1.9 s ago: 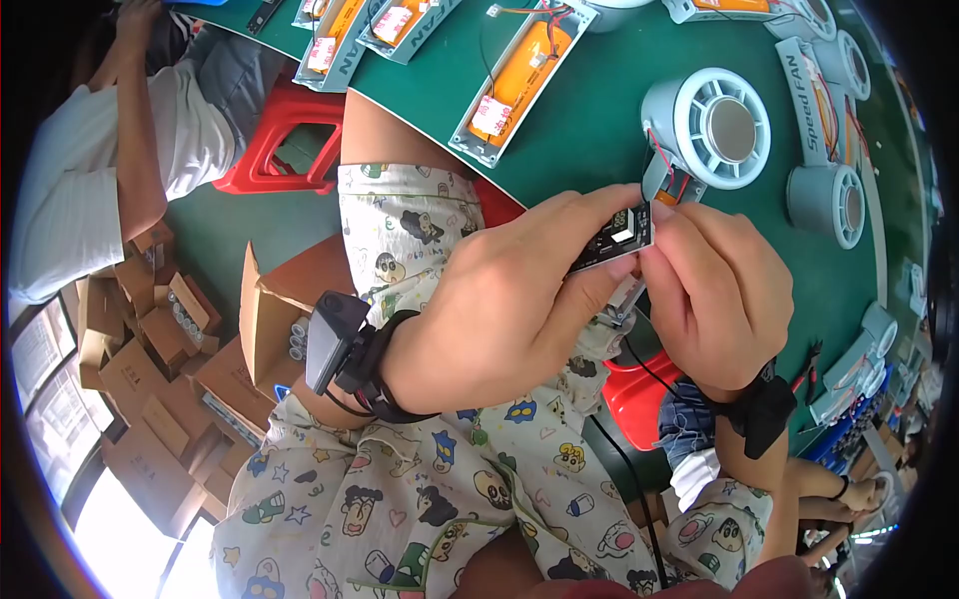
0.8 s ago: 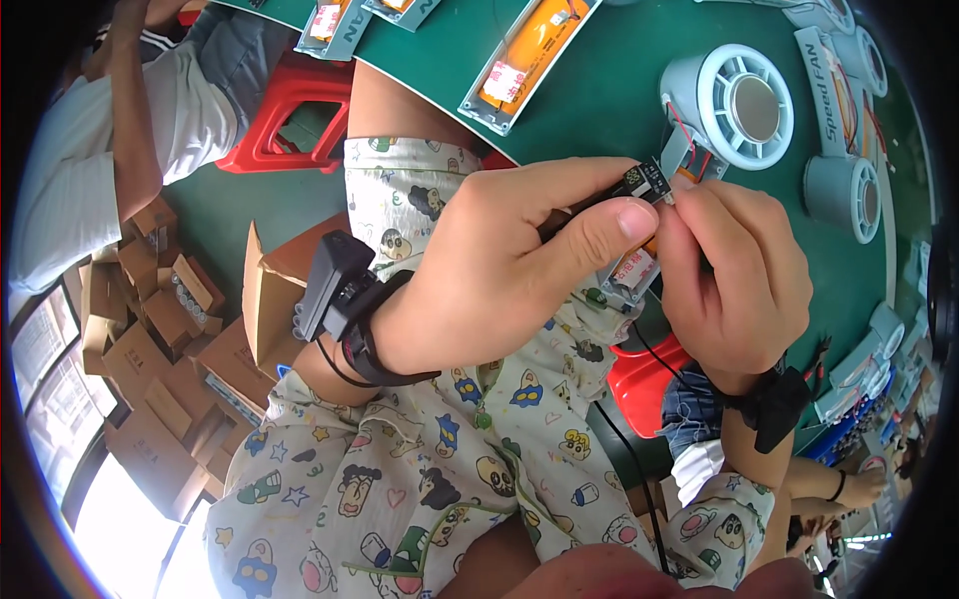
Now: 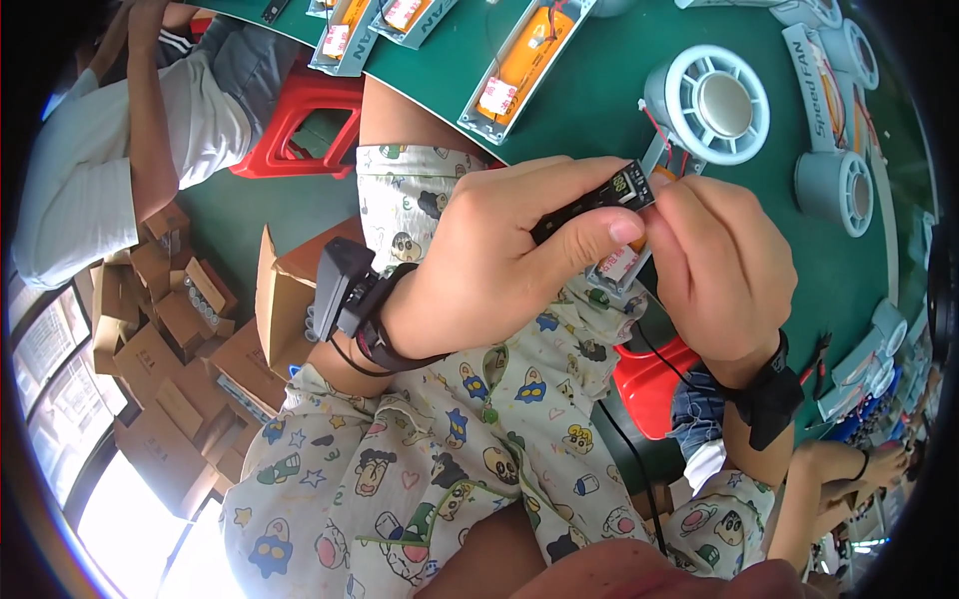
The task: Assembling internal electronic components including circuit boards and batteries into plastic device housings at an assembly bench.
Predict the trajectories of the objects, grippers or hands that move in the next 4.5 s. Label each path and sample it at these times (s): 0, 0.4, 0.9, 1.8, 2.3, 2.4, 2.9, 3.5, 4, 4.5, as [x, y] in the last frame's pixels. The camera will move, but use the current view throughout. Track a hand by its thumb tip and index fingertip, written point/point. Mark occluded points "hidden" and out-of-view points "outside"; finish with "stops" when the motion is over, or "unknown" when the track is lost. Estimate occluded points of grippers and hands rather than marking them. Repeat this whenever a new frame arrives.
narrow black circuit board: [599, 201] [547, 248] [575, 188] [599, 221] [629, 225] [633, 226] [653, 235] [662, 235] [663, 252] [631, 224]
left hand: [628, 230]/[625, 170] [577, 285]/[580, 251] [602, 211]/[605, 167] [607, 244]/[620, 173] [631, 255]/[651, 174] [630, 256]/[657, 176] [639, 268]/[670, 188] [640, 254]/[668, 182] [645, 273]/[677, 204] [631, 264]/[652, 183]
right hand: [653, 209]/[661, 185] [625, 268]/[613, 240] [673, 259]/[700, 199] [666, 235]/[678, 219] [659, 230]/[674, 210] [655, 235]/[675, 214] [682, 232]/[687, 215] [667, 257]/[676, 230] [715, 196]/[713, 164] [695, 216]/[699, 201]

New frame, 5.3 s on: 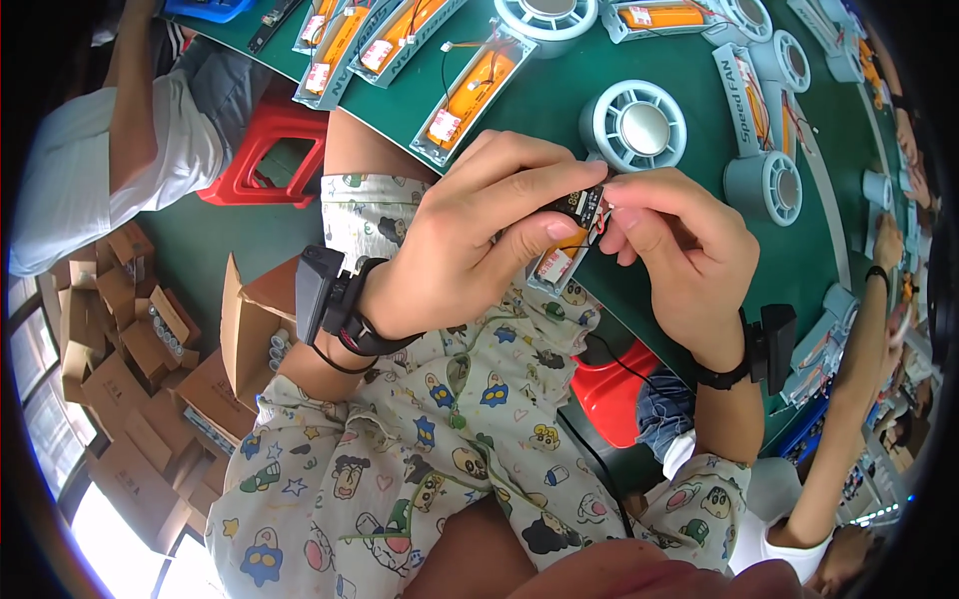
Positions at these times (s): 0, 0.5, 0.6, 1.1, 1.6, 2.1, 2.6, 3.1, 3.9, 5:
light blue handheld fan housing with orange battery: [608, 168] [608, 168] [608, 168] [608, 168] [608, 168] [608, 168] [608, 168] [608, 168] [636, 170] [861, 140]
narrow black circuit board: [575, 207] [588, 220] [589, 228] [588, 202] [600, 196] [582, 182] [589, 185] [572, 235] [631, 239] hidden
left hand: [571, 232]/[591, 167] [573, 241]/[605, 189] [557, 243]/[599, 196] [572, 230]/[602, 173] [595, 219]/[611, 173] [581, 202]/[583, 178] [588, 205]/[584, 174] [581, 212]/[576, 175] [626, 225]/[598, 208] [308, 19]/outside
right hand: [613, 210]/[613, 197] [618, 214]/[628, 186] [619, 222]/[630, 190] [630, 221]/[636, 176] [622, 197]/[630, 180] [627, 214]/[627, 188] [629, 205]/[628, 182] [613, 245]/[619, 198] [649, 210]/[662, 204] [856, 149]/[854, 159]

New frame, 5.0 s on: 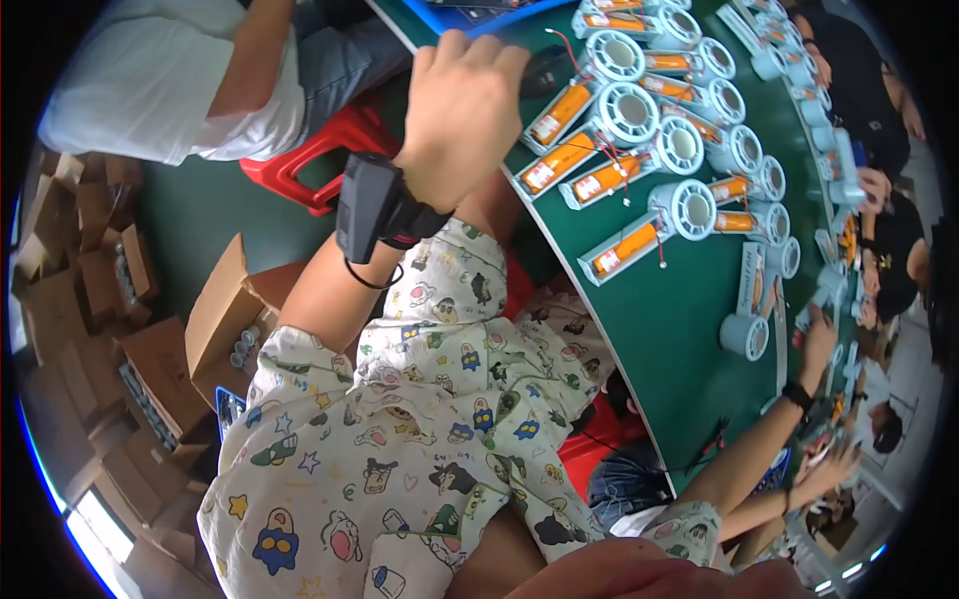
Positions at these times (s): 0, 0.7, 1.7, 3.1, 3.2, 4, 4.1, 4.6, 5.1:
light blue handheld fan housing with orange battery: [821, 299] [822, 223] [822, 223] [822, 223] [822, 223] hidden hidden hidden hidden
light blue handheld fan housing with orange battery: [647, 234] [657, 234] [674, 274] stops
narrow black circuit board: hidden hidden [638, 261] [633, 263] [633, 258] [653, 274] [654, 275] [641, 273] [644, 276]
left hand: [507, 84]/[515, 60] [619, 271]/[628, 251] [629, 275]/[642, 241] [626, 276]/[635, 257] [629, 273]/[637, 252] [649, 291]/[673, 260] stops
right hand: [815, 304]/[811, 311] [660, 262]/[643, 232] [646, 281]/[659, 268] [665, 298]/[670, 276] [672, 305]/[673, 282] [681, 283]/[685, 270] [677, 287]/[680, 273] [677, 281]/[682, 269] [680, 278]/[684, 266]

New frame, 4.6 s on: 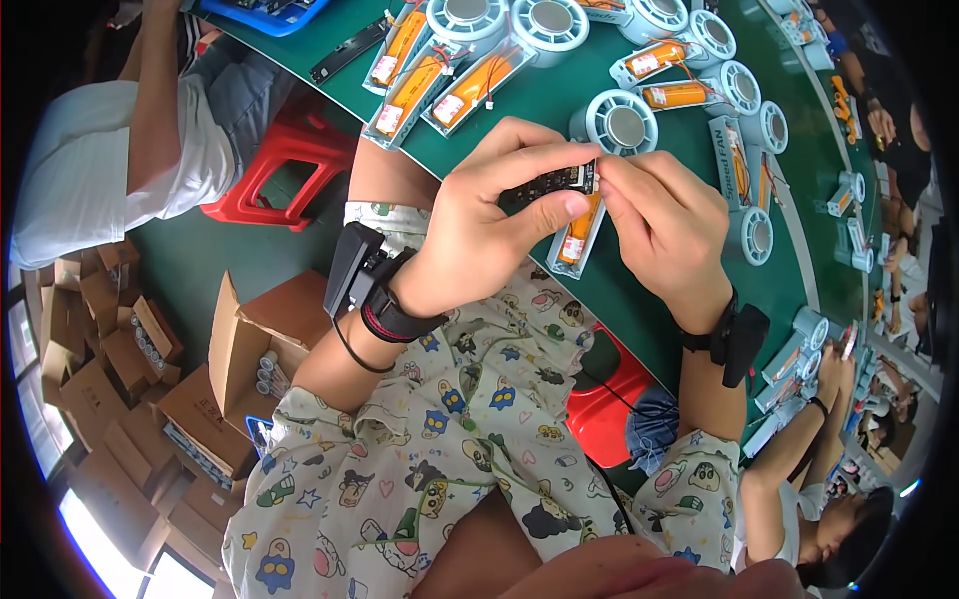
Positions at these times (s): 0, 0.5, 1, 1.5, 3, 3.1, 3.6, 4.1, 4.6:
narrow black circuit board: [551, 184] [560, 187] [577, 185] [562, 123] [570, 188] [578, 186] [565, 170] [560, 177] [591, 173]
left hand: [579, 208]/[595, 156] [580, 212]/[595, 157] [578, 208]/[593, 159] [579, 137]/[581, 123] [565, 207]/[597, 174] [568, 204]/[599, 174] [570, 217]/[600, 191] [565, 212]/[606, 193] [599, 190]/[596, 159]
right hand: [612, 181]/[609, 164] [615, 178]/[609, 160] [600, 192]/[591, 166] [651, 173]/[642, 154] [613, 181]/[613, 161] [614, 185]/[620, 157] [603, 195]/[608, 157] [602, 208]/[627, 187] [614, 190]/[607, 165]

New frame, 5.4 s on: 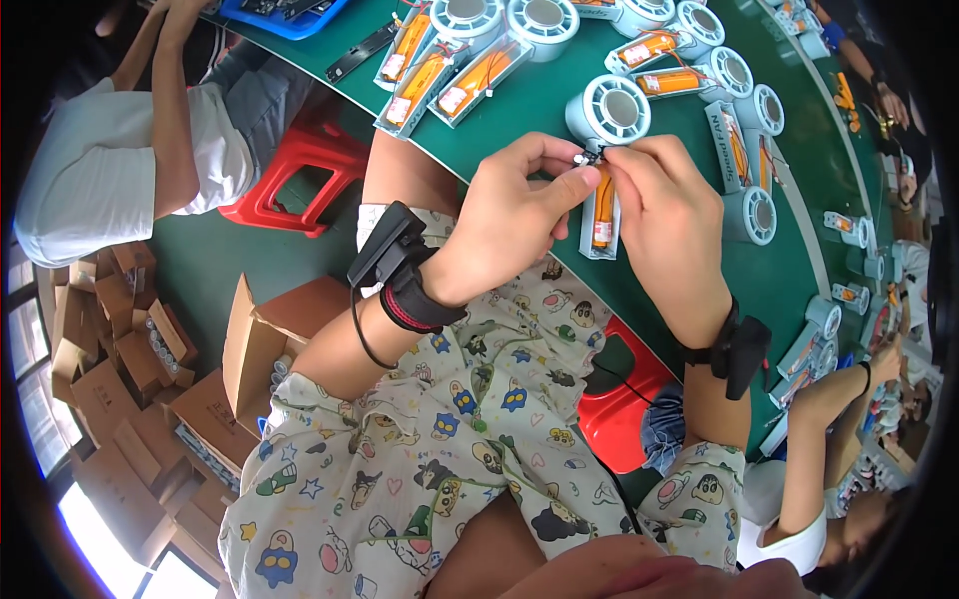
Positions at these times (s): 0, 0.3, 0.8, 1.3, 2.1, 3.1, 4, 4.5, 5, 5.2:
light blue handheld fan housing with orange battery: [605, 162] [605, 162] [605, 162] [605, 162] [614, 153] [706, 67] outside outside stops
narrow black circuit board: [584, 156] [588, 162] [585, 162] [576, 204] [622, 202] [643, 101] outside outside stops
light blue handheld fan housing with orange battery: [848, 228] [848, 228] [848, 228] [848, 228] [848, 228] [848, 228] [848, 228] [836, 147] [822, 100] [811, 77]
light blue handheld fan housing with orange battery: [851, 297] [851, 297] [851, 297] [851, 297] [851, 297] [851, 297] [851, 297] [849, 190] [841, 167] [844, 167]
left hand: [596, 175]/[580, 165] [600, 176]/[578, 163] [601, 171]/[575, 159] [579, 179]/[578, 156] [623, 184]/[600, 169] [711, 58]/[680, 72] [778, 37]/[763, 14] [800, 156]/[779, 109] [762, 115]/[746, 74] [748, 91]/[729, 50]
right hand: [618, 169]/[618, 150] [621, 173]/[617, 152] [619, 175]/[617, 152] [623, 206]/[617, 174] [631, 170]/[632, 171] [637, 141]/[631, 144] [573, 155]/[590, 163] [579, 156]/[585, 154] [567, 158]/[570, 147] [563, 156]/[574, 163]

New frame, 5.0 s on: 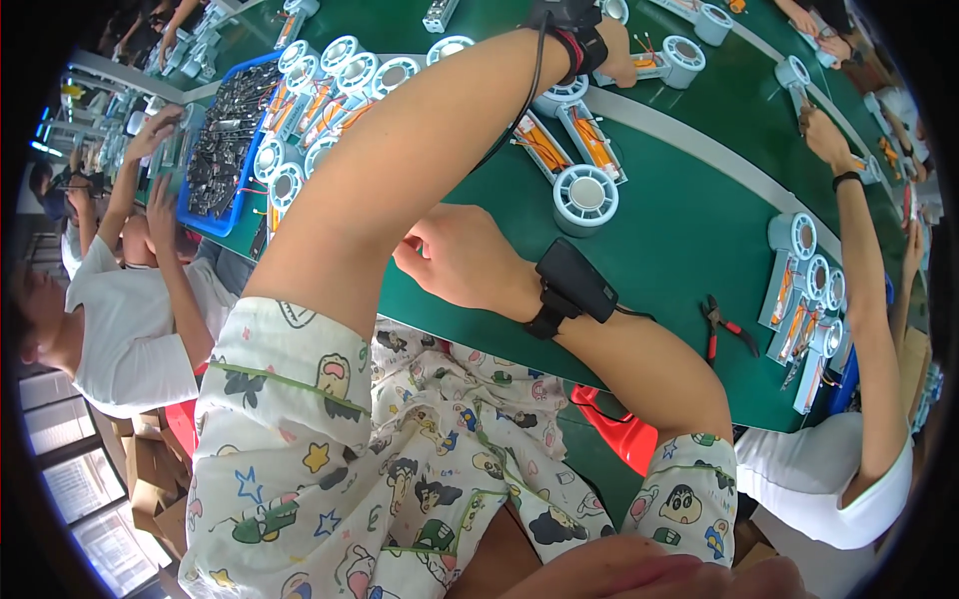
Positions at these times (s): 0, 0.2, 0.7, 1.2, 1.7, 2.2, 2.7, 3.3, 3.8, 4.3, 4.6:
light blue handheld fan housing with orange battery: [608, 15] [579, 4] outside [569, 12] outside [659, 54] [672, 106] [632, 122] [631, 140] stops
light blue handheld fan housing with orange battery: [659, 63] [652, 61] [617, 45] [612, 38] [697, 33] [727, 95] [732, 127] [656, 146] [572, 248] [346, 304] [358, 289]
left hand: [625, 72]/[593, 45] [597, 60]/[563, 35] [569, 47]/[547, 24] [557, 39]/[543, 22] outside [703, 128]/[672, 88] [691, 169]/[676, 123] [677, 245]/[681, 191] [542, 359]/[538, 296] [303, 281]/[283, 262] [270, 224]/[259, 207]
right hand: [407, 245]/[405, 235] [397, 247]/[414, 246] [393, 248]/[406, 243] [399, 240]/[420, 239] [402, 230]/[422, 231] [707, 32]/[726, 16] [728, 87]/[740, 56] [681, 146]/[666, 101] [686, 179]/[662, 97] [436, 230]/[420, 196] [438, 216]/[428, 191]

